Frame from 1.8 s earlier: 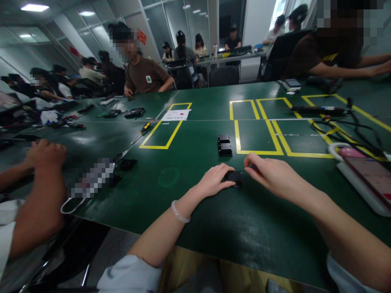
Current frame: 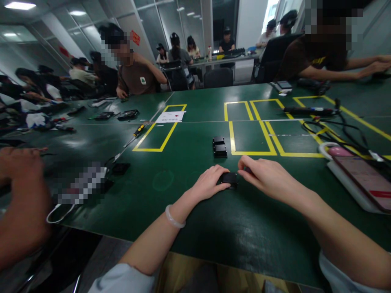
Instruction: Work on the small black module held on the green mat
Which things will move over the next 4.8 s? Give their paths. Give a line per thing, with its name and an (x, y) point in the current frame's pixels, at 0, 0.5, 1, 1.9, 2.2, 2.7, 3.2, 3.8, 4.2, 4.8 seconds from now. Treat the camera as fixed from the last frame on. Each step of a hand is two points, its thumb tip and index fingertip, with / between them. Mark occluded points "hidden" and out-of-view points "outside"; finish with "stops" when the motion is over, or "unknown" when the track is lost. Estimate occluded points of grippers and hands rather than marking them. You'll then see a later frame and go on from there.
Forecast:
left hand: (231, 185)/(230, 175) (239, 186)/(240, 180) (235, 189)/(237, 172) (231, 186)/(230, 175) stops

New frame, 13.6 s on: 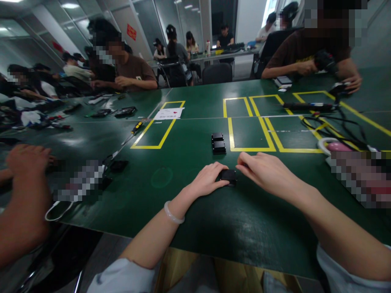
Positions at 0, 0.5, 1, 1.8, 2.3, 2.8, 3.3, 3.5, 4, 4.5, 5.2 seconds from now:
right hand: (238, 167)/(242, 168) (239, 166)/(242, 167) (239, 167)/(242, 167) (241, 169)/(240, 165) (244, 158)/(247, 158) (242, 157)/(244, 158) (241, 157)/(244, 158) (240, 159)/(245, 159) (236, 166)/(237, 166) (234, 158)/(240, 159) (239, 156)/(244, 157)

